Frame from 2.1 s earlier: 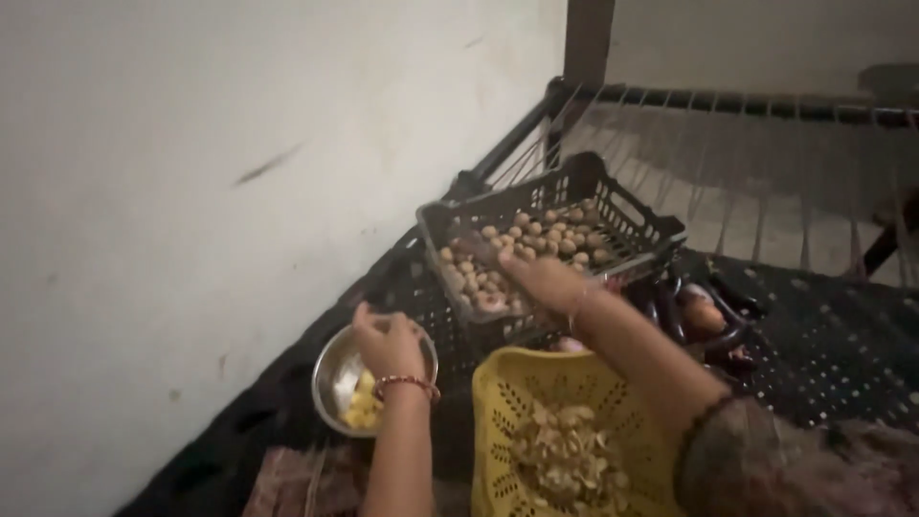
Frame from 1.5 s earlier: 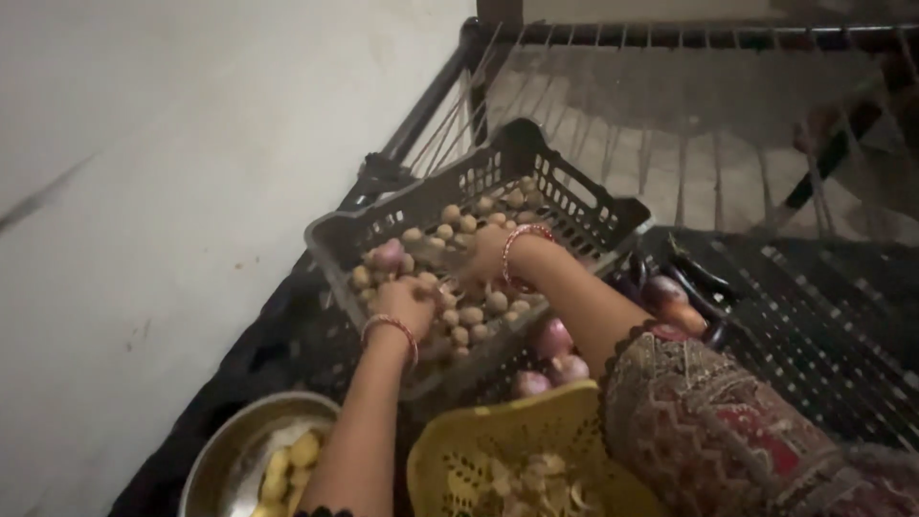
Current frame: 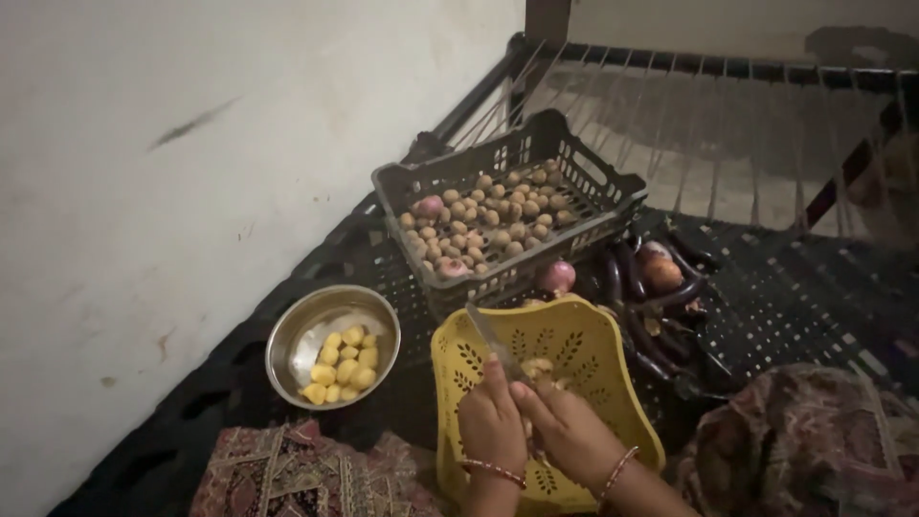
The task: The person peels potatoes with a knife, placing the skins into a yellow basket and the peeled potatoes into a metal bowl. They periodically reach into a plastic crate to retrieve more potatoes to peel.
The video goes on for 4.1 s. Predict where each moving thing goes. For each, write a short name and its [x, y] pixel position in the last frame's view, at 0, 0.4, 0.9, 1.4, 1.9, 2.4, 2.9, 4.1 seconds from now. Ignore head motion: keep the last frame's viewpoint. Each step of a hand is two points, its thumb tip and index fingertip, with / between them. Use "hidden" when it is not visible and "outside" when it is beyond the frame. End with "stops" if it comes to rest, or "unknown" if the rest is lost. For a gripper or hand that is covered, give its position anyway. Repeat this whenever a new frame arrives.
kitchen knife: [504, 358] [520, 338] [506, 335] [504, 337] [511, 337] [513, 330] [527, 331] [510, 332]
small potato: hidden [517, 376] [513, 369] [512, 364] [516, 358] [501, 354] [523, 360] [514, 361]
left hand: [496, 360]/[516, 406] [502, 363]/[534, 376] [498, 358]/[517, 359] [493, 351]/[531, 356] [500, 350]/[529, 364] [479, 350]/[509, 344] [501, 351]/[529, 370] [504, 351]/[530, 368]
right hand: [521, 392]/[518, 428] [534, 373]/[519, 384] [530, 363]/[513, 390] [522, 366]/[518, 393] [520, 373]/[537, 362] [545, 348]/[537, 388] [518, 371]/[533, 382] [524, 361]/[528, 374]

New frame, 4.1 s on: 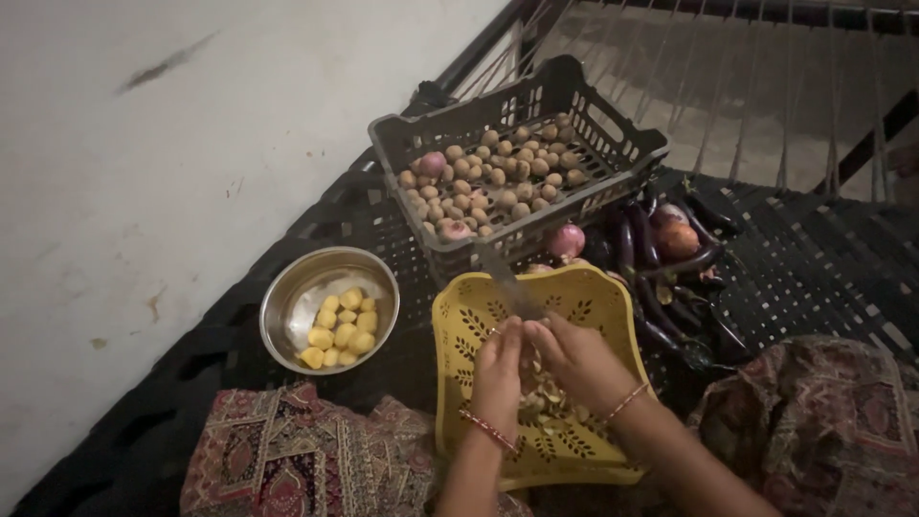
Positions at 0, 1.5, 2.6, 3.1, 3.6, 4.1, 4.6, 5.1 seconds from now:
kitchen knife: [518, 297] [520, 285] [533, 292] [508, 295] [539, 291] [528, 294] [533, 285] [513, 302]
left hand: [512, 317]/[539, 334] [510, 311]/[541, 322] [497, 316]/[519, 328] [499, 319]/[514, 313] [491, 316]/[519, 310] [501, 321]/[530, 324] [504, 317]/[527, 309] [499, 318]/[523, 326]
right hand: [533, 327]/[536, 341] [541, 316]/[527, 347] [520, 328]/[530, 334] [516, 325]/[537, 331] [523, 336]/[544, 315] [516, 335]/[524, 330] [530, 320]/[534, 319] [526, 325]/[523, 354]

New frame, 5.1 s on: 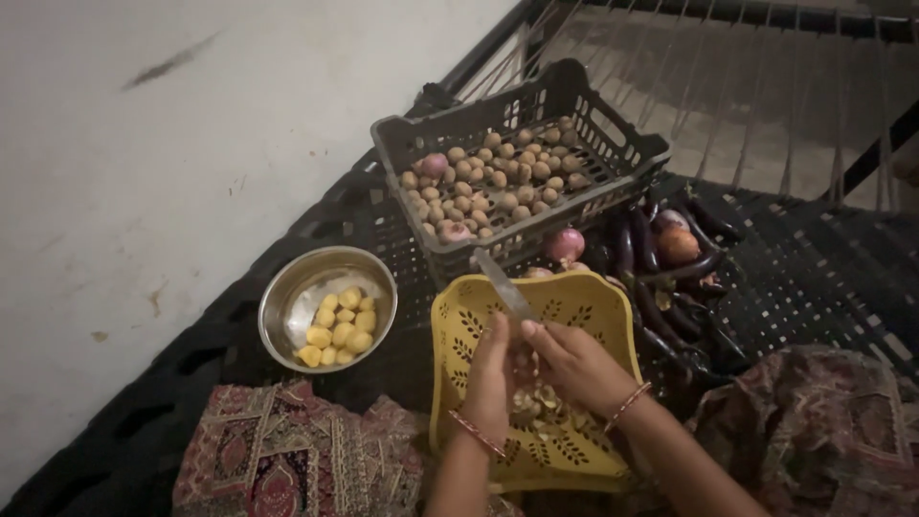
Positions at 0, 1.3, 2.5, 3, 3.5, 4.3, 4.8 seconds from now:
kitchen knife: [515, 302] [522, 288] [544, 284] [545, 285] [517, 296] [513, 291] [537, 302]
small potato: [515, 329] [520, 317] [534, 317] [537, 318] [521, 324] [519, 322] [495, 316]
left hand: [501, 318]/[525, 326] [500, 306]/[527, 307] [518, 317]/[539, 305] [516, 316]/[535, 311] [509, 319]/[522, 310] [511, 320]/[521, 309] [482, 317]/[487, 305]
right hand: [528, 325]/[524, 354] [532, 317]/[535, 343] [532, 328]/[550, 310] [531, 330]/[541, 317] [526, 329]/[535, 333] [526, 318]/[524, 352] [530, 360]/[542, 318]

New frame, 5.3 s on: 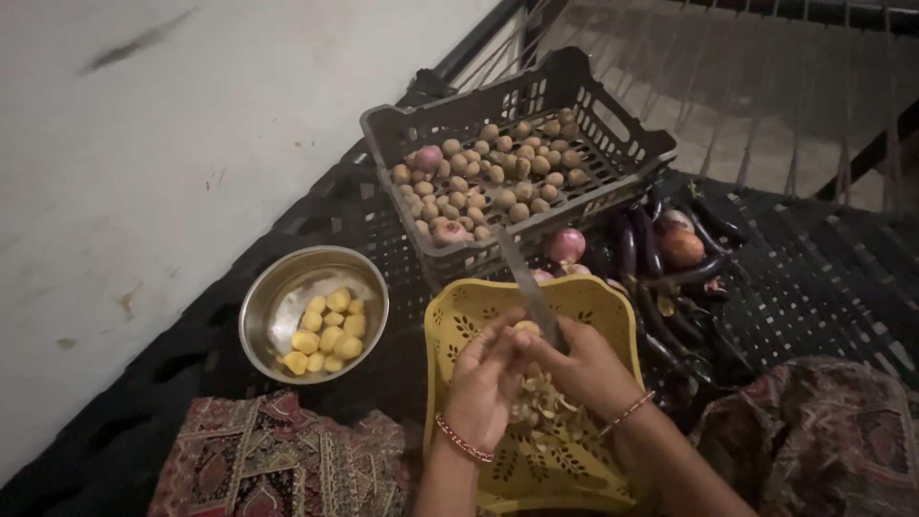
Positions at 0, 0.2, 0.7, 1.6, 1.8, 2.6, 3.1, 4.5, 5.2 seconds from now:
kitchen knife: [533, 297] [528, 297] [509, 298] [443, 300] [353, 288] [460, 142] [477, 173] [515, 325] [508, 317]
small potato: [526, 330] [524, 330] [512, 327] [338, 309] [305, 318] hidden hidden hidden hidden
left hand: [507, 329]/[521, 314] [505, 332]/[517, 318] [502, 322]/[508, 310] [354, 293]/[339, 297] [311, 305]/[294, 306] [404, 178]/[405, 176] [480, 195]/[478, 199] [482, 332]/[513, 355] [479, 330]/[516, 339]
right hand: [522, 340]/[533, 346] [524, 333]/[523, 351] [521, 334]/[520, 328] [453, 337]/[462, 317] [349, 313]/[371, 293] [475, 160]/[477, 170] [481, 202]/[499, 208] [520, 359]/[511, 376] [521, 340]/[513, 360]

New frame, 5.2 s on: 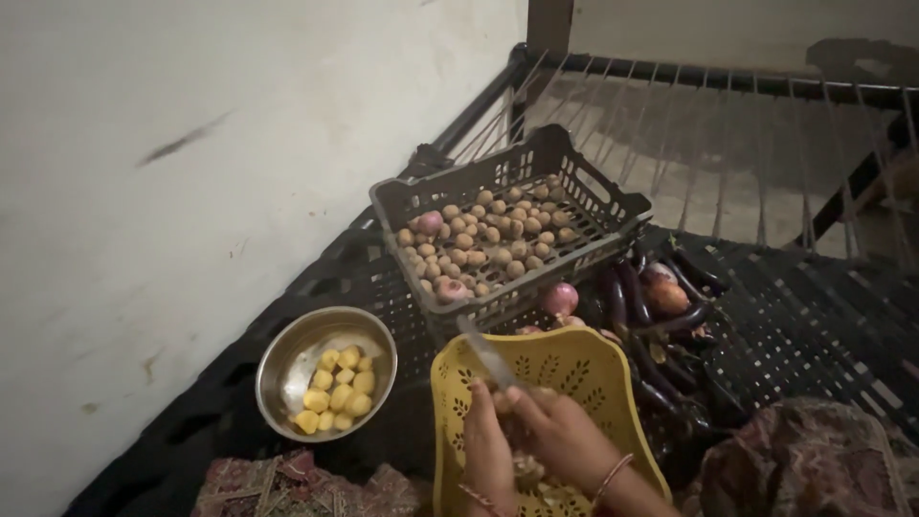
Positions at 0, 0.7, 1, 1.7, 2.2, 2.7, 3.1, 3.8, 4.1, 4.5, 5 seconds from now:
kitchen knife: [501, 372] [505, 351] [511, 348] [517, 344] [511, 341] [520, 344] [490, 369] [513, 386] [511, 362] [508, 352] [500, 360]
small potato: [498, 401] [509, 390] [514, 387] [513, 382] [512, 382] [514, 382] [497, 398] [483, 390] [504, 396] [507, 381] [510, 381]
left hand: [473, 385]/[510, 393] [486, 381]/[526, 385] [496, 377]/[528, 387] [497, 372]/[524, 392] [491, 375]/[513, 388] [499, 369]/[534, 381] [488, 377]/[506, 378] [459, 381]/[493, 382] [481, 383]/[507, 382] [487, 381]/[524, 381] [502, 375]/[507, 370]
right hand: [514, 395]/[507, 415] [523, 384]/[518, 406] [527, 386]/[516, 404] [527, 383]/[518, 391] [533, 378]/[528, 402] [527, 384]/[521, 408] [511, 397]/[526, 389] [530, 375]/[537, 426] [501, 398]/[503, 389] [523, 383]/[509, 392] [524, 376]/[542, 426]

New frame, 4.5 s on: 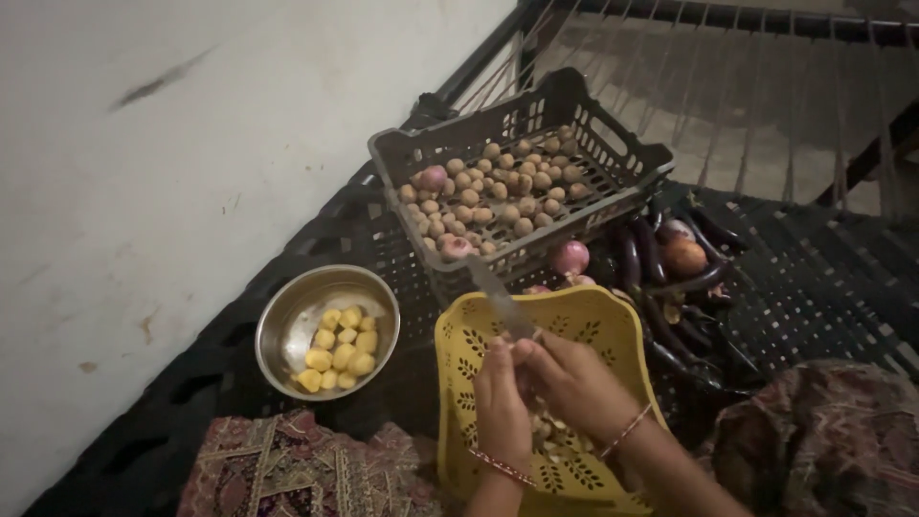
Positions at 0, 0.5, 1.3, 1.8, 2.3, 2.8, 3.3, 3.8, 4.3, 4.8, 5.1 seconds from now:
kitchen knife: [513, 316] [505, 325] [528, 313] [511, 323] [529, 296] [505, 305] [526, 333] [517, 310] [523, 312] [510, 306] [511, 310]
small potato: [511, 346] [515, 346] [519, 343] [512, 355] [522, 332] [507, 334] [498, 326] [505, 331] [516, 339] stops
left hand: [491, 346]/[529, 346] [506, 340]/[511, 334] [495, 332]/[526, 371] [495, 342]/[523, 363] [503, 331]/[537, 328] [505, 334]/[519, 327] [479, 324]/[506, 322] [501, 332]/[520, 355] [497, 334]/[531, 361] [494, 331]/[519, 344] [501, 329]/[525, 336]
right hand: [528, 347]/[514, 357] [529, 341]/[548, 392] [526, 355]/[528, 349] [514, 357]/[517, 378] [536, 334]/[530, 358] [525, 338]/[525, 364] [551, 314]/[551, 384] [517, 346]/[533, 371] [516, 348]/[541, 377] [534, 328]/[525, 365] [524, 340]/[527, 372]

